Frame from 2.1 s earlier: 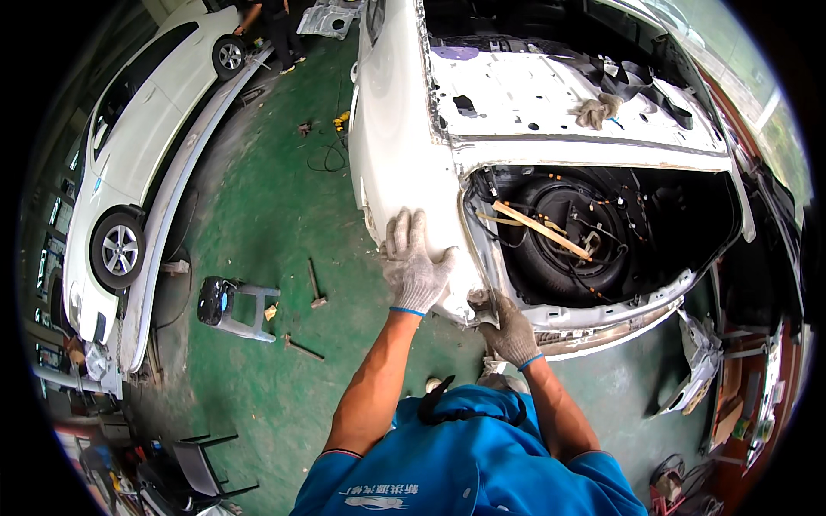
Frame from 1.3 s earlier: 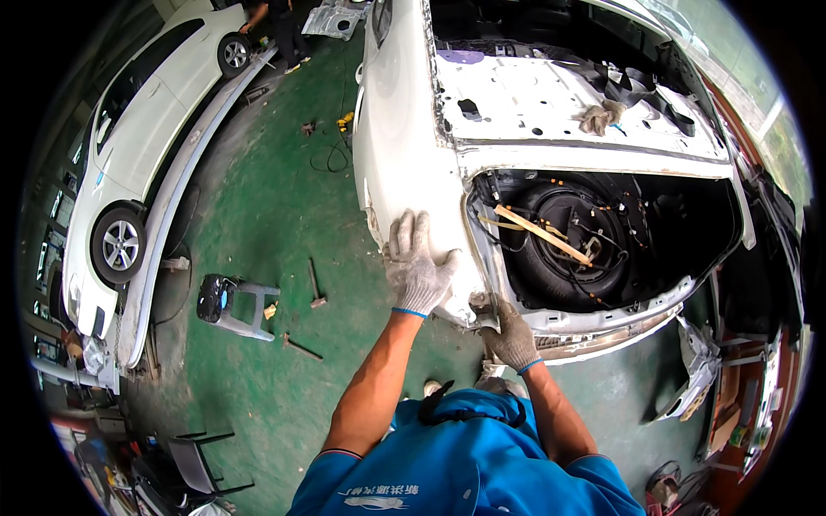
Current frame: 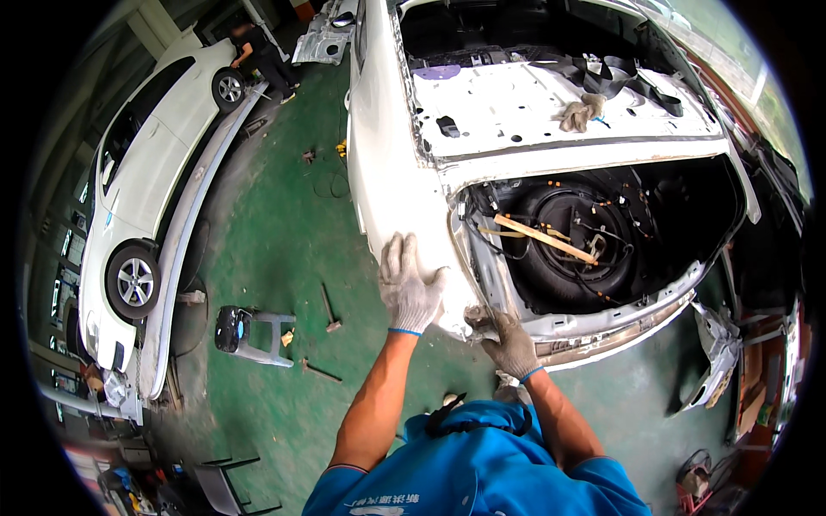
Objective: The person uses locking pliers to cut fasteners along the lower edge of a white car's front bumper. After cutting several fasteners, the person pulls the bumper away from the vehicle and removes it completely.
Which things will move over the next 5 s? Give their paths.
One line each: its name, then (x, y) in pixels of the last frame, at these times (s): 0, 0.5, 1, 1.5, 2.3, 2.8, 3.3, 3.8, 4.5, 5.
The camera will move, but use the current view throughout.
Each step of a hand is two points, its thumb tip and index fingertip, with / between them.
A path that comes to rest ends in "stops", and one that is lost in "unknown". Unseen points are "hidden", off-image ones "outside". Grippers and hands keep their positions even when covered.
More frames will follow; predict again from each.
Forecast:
left hand: (442, 270)/(411, 236) (443, 271)/(409, 236) (443, 272)/(409, 236) (440, 272)/(408, 237) (427, 281)/(397, 244) (418, 290)/(389, 249) (434, 279)/(384, 250) (427, 291)/(387, 253) (452, 282)/(415, 246) (456, 282)/(420, 249)
right hand: (485, 341)/(492, 306) (485, 342)/(492, 307) (483, 343)/(493, 309) (484, 345)/(492, 309) (571, 308)/(581, 288) (564, 314)/(571, 305) (562, 317)/(568, 307) (561, 318)/(567, 309) (431, 95)/(430, 98) (420, 103)/(420, 101)

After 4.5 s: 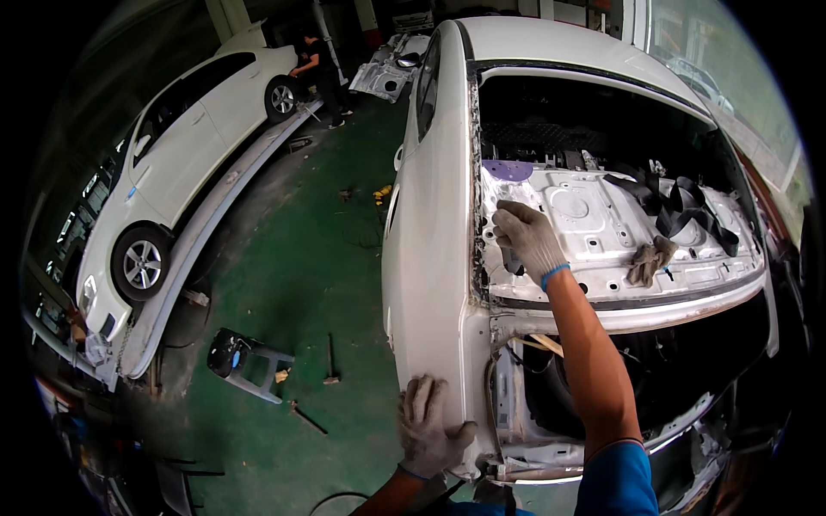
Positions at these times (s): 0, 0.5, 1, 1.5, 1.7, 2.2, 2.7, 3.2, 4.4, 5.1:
left hand: (471, 425)/(443, 384) (477, 430)/(447, 389) (477, 427)/(447, 384) (486, 176)/(449, 149) (485, 173)/(451, 146) (487, 167)/(447, 137) (483, 167)/(471, 145) (485, 168)/(472, 144) (466, 203)/(467, 177) (472, 353)/(450, 300)
right hand: (501, 215)/(497, 213) (483, 211)/(483, 208) (482, 210)/(480, 214) (474, 212)/(473, 220) (476, 216)/(474, 220) (473, 216)/(473, 221) (475, 218)/(474, 223) (476, 216)/(475, 219) (472, 208)/(472, 213) (479, 212)/(491, 222)

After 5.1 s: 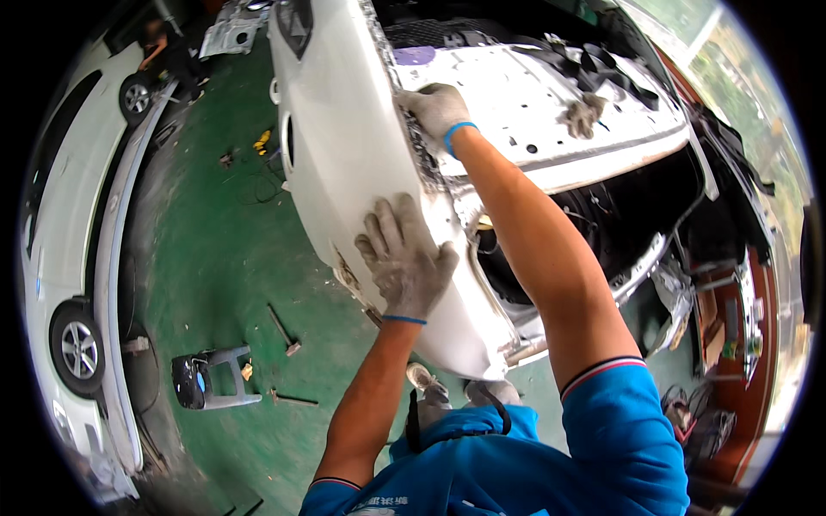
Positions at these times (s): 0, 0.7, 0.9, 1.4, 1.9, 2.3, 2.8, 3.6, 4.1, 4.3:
left hand: (443, 247)/(400, 200) (445, 267)/(423, 225) (467, 330)/(459, 302) (457, 329)/(453, 311) (462, 321)/(456, 312) (469, 321)/(463, 296) (342, 436)/(336, 437) (351, 380)/(351, 379) (340, 328)/(339, 322) (360, 344)/(358, 334)
right hand: (400, 98)/(412, 108) (531, 415)/(529, 423) (522, 436)/(521, 441) (531, 378)/(528, 381) (512, 423)/(514, 424) (523, 398)/(521, 399) (488, 391)/(488, 390) (474, 357)/(479, 359) (476, 390)/(473, 391) (471, 406)/(467, 406)

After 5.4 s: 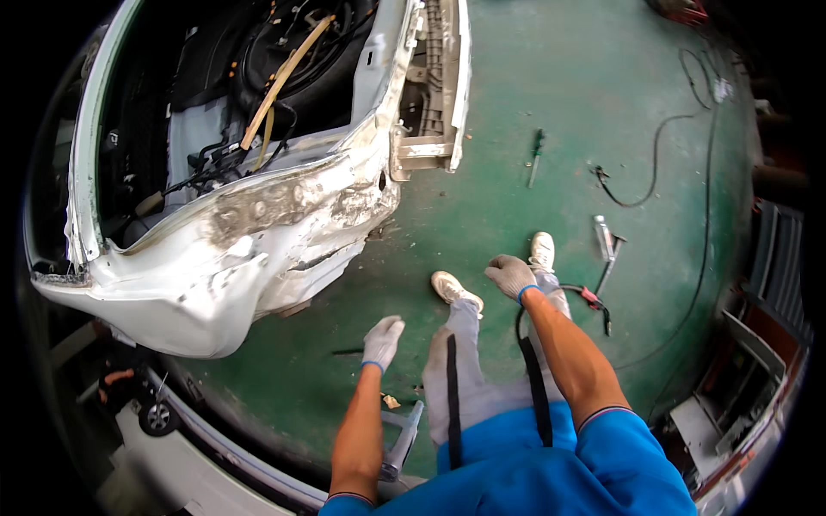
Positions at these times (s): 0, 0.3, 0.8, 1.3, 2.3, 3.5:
metal locking pliers: (382, 228) (382, 228) (373, 235) (374, 223) (383, 223) (402, 256)
left hand: (395, 325)/(393, 319) (407, 269)/(401, 263) (355, 213)/(377, 218) (366, 206)/(380, 205) (372, 199)/(383, 194) (437, 338)/(445, 339)
right hand: (491, 271)/(494, 266) (447, 245)/(447, 241) (389, 232)/(389, 224) (393, 230)/(391, 221) (395, 235)/(397, 234) (483, 314)/(483, 300)

